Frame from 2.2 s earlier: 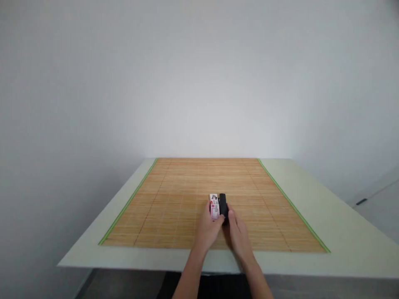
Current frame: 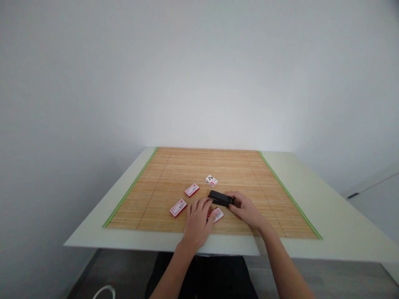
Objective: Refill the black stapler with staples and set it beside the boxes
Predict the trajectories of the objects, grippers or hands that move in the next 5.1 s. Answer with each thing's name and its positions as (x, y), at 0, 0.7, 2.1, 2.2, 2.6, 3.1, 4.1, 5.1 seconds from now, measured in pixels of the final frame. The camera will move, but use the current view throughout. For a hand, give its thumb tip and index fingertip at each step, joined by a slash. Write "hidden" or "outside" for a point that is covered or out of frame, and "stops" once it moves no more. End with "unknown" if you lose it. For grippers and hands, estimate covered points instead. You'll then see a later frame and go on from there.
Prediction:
black stapler: (221, 199) (229, 199) stops
left hand: (215, 212)/(216, 201) (211, 213)/(212, 202) (207, 225)/(204, 215) (209, 225)/(205, 213) (213, 226)/(207, 204) (212, 225)/(207, 204) (208, 224)/(207, 213) (210, 214)/(209, 204)
right hand: (231, 206)/(225, 197) (251, 195)/(249, 194) (225, 226)/(220, 214) (227, 224)/(222, 213) (215, 201)/(213, 200) (214, 198)/(214, 201) (215, 217)/(213, 219) (247, 194)/(247, 195)

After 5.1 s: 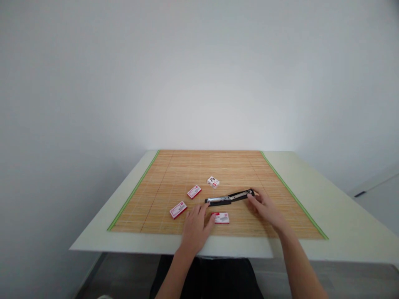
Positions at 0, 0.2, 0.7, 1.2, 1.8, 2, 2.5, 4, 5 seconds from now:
black stapler: (230, 198) (227, 198) (215, 199) (231, 203) (232, 203) (232, 203) (233, 203) (232, 202) (177, 201)
red and white staple box: (221, 218) (221, 218) (221, 218) (220, 219) (194, 215) (197, 209) (195, 205) hidden (173, 204)
red and white staple box: (194, 192) (194, 192) (194, 192) (194, 192) (194, 192) (194, 192) (191, 189) hidden (169, 191)
small white printed box: (213, 182) (213, 182) (213, 182) (213, 182) (213, 182) (213, 182) (213, 182) (190, 186) (178, 189)
left hand: (213, 216)/(212, 205) (213, 216)/(211, 205) (212, 216)/(211, 206) (218, 227)/(219, 208) (195, 217)/(188, 201) (199, 212)/(194, 196) (198, 202)/(197, 187) (189, 189)/(195, 181) (167, 196)/(169, 189)
right hand: (250, 195)/(250, 195) (239, 189)/(238, 188) (213, 202)/(212, 197) (231, 203)/(230, 200) (231, 204)/(231, 201) (231, 203)/(231, 202) (231, 203)/(231, 202) (231, 203)/(231, 203) (183, 218)/(183, 208)

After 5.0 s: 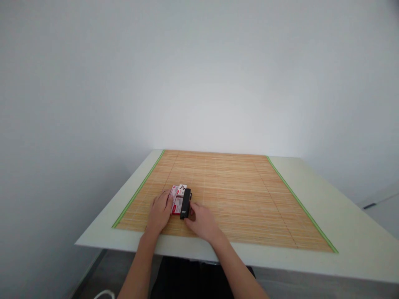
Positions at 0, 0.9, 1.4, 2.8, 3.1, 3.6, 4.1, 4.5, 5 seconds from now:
left hand: (172, 197)/(174, 190) (172, 199)/(172, 191) (197, 201)/(201, 196) (216, 215)/(217, 201) stops
right hand: (188, 219)/(188, 209) (183, 219)/(185, 203) (229, 207)/(228, 194) (226, 212)/(227, 199) stops

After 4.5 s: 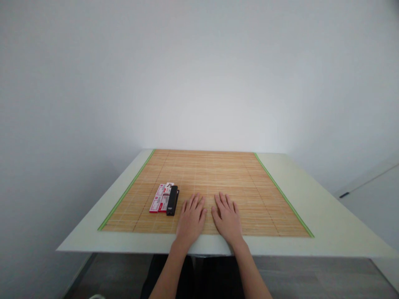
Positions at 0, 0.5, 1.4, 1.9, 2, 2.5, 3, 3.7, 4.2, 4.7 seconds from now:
black stapler: (173, 200) (173, 200) (173, 200) (173, 200) (173, 200) (173, 200) (184, 192) (209, 196) (222, 196) (222, 196)
left hand: (205, 210)/(206, 199) (205, 210)/(206, 198) (205, 210)/(206, 198) (205, 211)/(207, 199) (205, 211)/(207, 199) (203, 216)/(209, 203) (202, 218)/(213, 209) (204, 213)/(207, 202) (204, 212)/(208, 200) (171, 207)/(167, 198)

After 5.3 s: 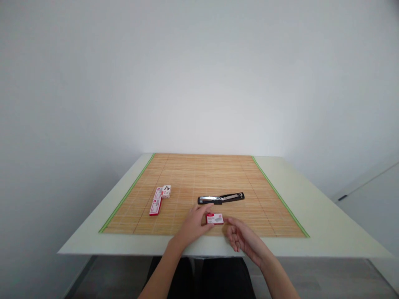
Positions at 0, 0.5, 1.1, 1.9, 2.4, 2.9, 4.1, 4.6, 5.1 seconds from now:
red and white staple box: (214, 218) (226, 213) (220, 217) (218, 216) (213, 216) (221, 216) (218, 219) stops
left hand: (212, 224)/(214, 204) (212, 226)/(210, 209) (212, 223)/(212, 214) (208, 222)/(210, 214) (209, 223)/(210, 214) (209, 223)/(209, 213) (211, 212)/(208, 206) stops
right hand: (229, 219)/(223, 222) (235, 210)/(234, 219) (232, 212)/(234, 225) (224, 212)/(225, 213) (217, 214)/(217, 216) (233, 213)/(231, 209) (213, 207)/(212, 206) stops

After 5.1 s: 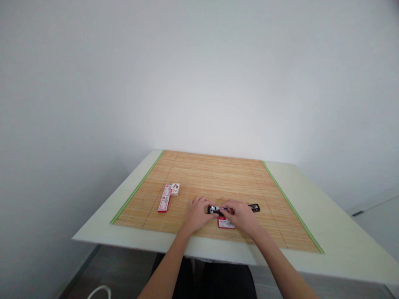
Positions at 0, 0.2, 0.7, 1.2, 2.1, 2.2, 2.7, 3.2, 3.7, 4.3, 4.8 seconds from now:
black stapler: (233, 209) (233, 209) (232, 209) (230, 208) (236, 208) (236, 209) (234, 208) (224, 211) stops
red and white staple box: (226, 223) (226, 223) (226, 223) (226, 223) (226, 223) (227, 223) (204, 216) (215, 217) stops
left hand: (219, 215)/(216, 209) (219, 216)/(216, 208) (219, 214)/(216, 208) (219, 215)/(216, 208) (219, 212)/(218, 203) (223, 220)/(223, 206) (210, 226)/(208, 206) (220, 229)/(219, 210) (166, 203)/(160, 196) (170, 202)/(163, 194) (173, 188)/(166, 181)
right hand: (223, 210)/(221, 210) (223, 211)/(220, 211) (233, 210)/(231, 207) (241, 201)/(240, 197) (235, 206)/(236, 205) (236, 207)/(236, 208) (236, 207)/(235, 208) (226, 212)/(224, 211) (231, 212)/(227, 211) stops

